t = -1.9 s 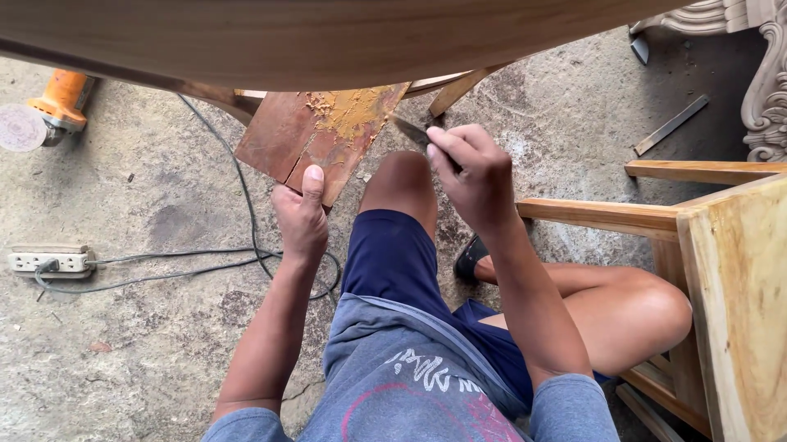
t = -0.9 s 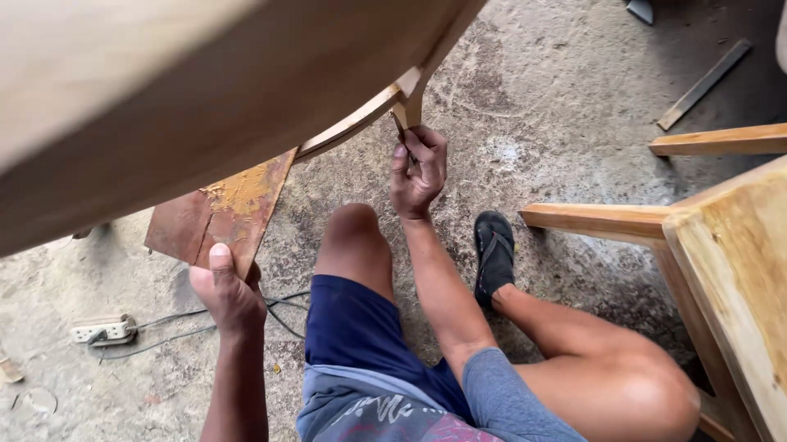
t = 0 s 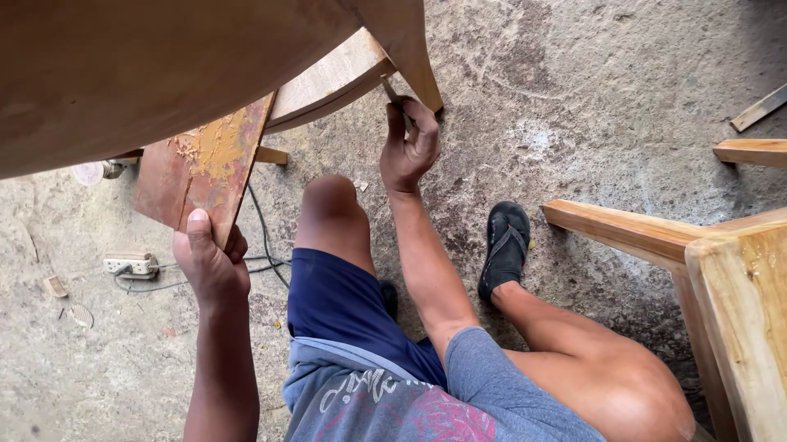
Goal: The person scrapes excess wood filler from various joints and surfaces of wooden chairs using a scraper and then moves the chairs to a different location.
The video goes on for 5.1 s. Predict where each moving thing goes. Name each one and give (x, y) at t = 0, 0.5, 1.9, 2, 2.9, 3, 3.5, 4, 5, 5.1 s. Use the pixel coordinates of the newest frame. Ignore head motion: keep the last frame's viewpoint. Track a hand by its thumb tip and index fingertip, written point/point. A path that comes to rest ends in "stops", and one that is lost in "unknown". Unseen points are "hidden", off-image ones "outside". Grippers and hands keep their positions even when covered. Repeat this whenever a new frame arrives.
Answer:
dark narrow metal scraper: (398, 106) (395, 92) (398, 100) (396, 106) (401, 94) (401, 96) (397, 85) (405, 95) (404, 87) (400, 88)
reddish-brown board with wood filler: (205, 166) (207, 162) (207, 142) stops
left hand: (198, 212)/(207, 212) (197, 210)/(212, 214) (190, 197)/(207, 202) stops
right hand: (393, 107)/(408, 106) (395, 99)/(400, 91) (390, 106)/(399, 96) (392, 110)/(403, 101) (392, 102)/(401, 94) (394, 106)/(403, 98) (388, 100)/(394, 90) (398, 110)/(406, 100) (399, 103)/(406, 92) (396, 102)/(404, 91)

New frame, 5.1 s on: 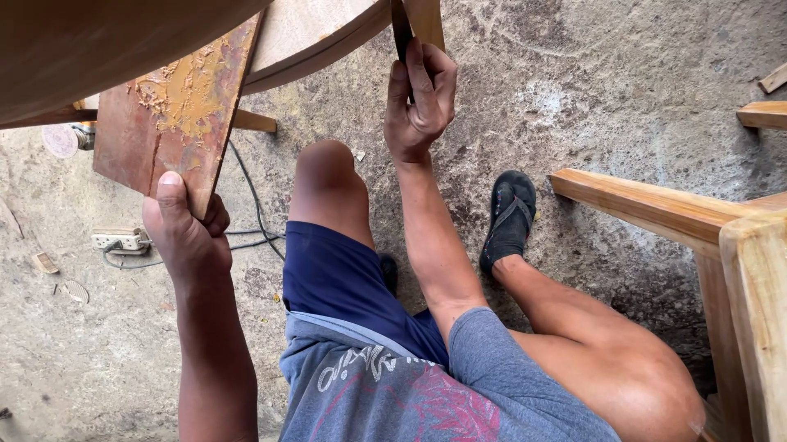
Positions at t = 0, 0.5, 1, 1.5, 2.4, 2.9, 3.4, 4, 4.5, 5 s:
dark narrow metal scraper: (403, 44) (400, 46) (401, 52) (363, 113) (308, 89) (307, 81) (312, 82) (389, 90) (399, 48) (392, 75)
left hand: (167, 172)/(186, 178) (164, 172)/(184, 179) (164, 173)/(186, 183) (130, 57)/(121, 41) (171, 48)/(130, 25) (158, 43)/(115, 27) (157, 45)/(114, 37) (183, 42)/(143, 24) (183, 48)/(148, 23) (193, 57)/(160, 30)
right hand: (398, 61)/(407, 47) (391, 59)/(399, 44) (398, 73)/(402, 58) (365, 112)/(364, 100) (320, 82)/(323, 59) (321, 77)/(323, 58) (322, 77)/(330, 51) (390, 90)/(388, 66) (406, 66)/(401, 55) (375, 79)/(363, 61)

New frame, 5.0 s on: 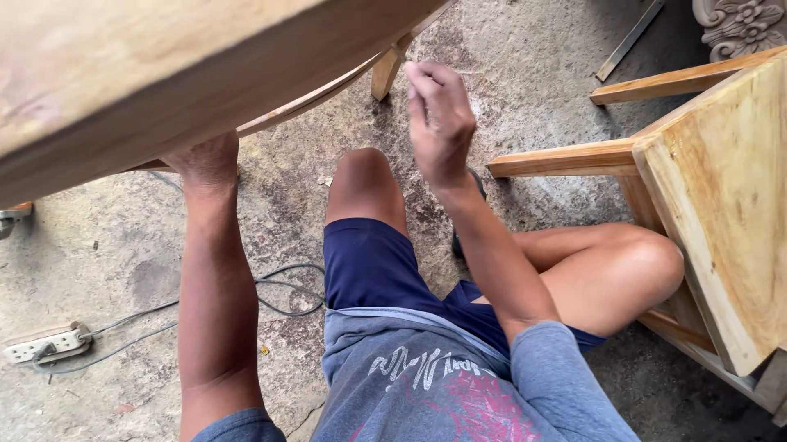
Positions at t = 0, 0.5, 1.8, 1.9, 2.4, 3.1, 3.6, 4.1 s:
dark narrow metal scraper: (426, 74) (417, 94) (443, 69) (443, 75) (439, 74) (436, 64) (423, 68) (420, 54)
left hand: (206, 97)/(184, 73) (211, 104)/(197, 88) (210, 85)/(167, 71) (210, 86)/(167, 72) (202, 89)/(170, 71) (203, 86)/(171, 77) stops
right hand: (409, 81)/(407, 66) (420, 104)/(419, 98) (445, 90)/(440, 66) (444, 95)/(438, 74) (443, 89)/(434, 64) (438, 90)/(432, 62) (430, 85)/(424, 62) (433, 73)/(425, 48)

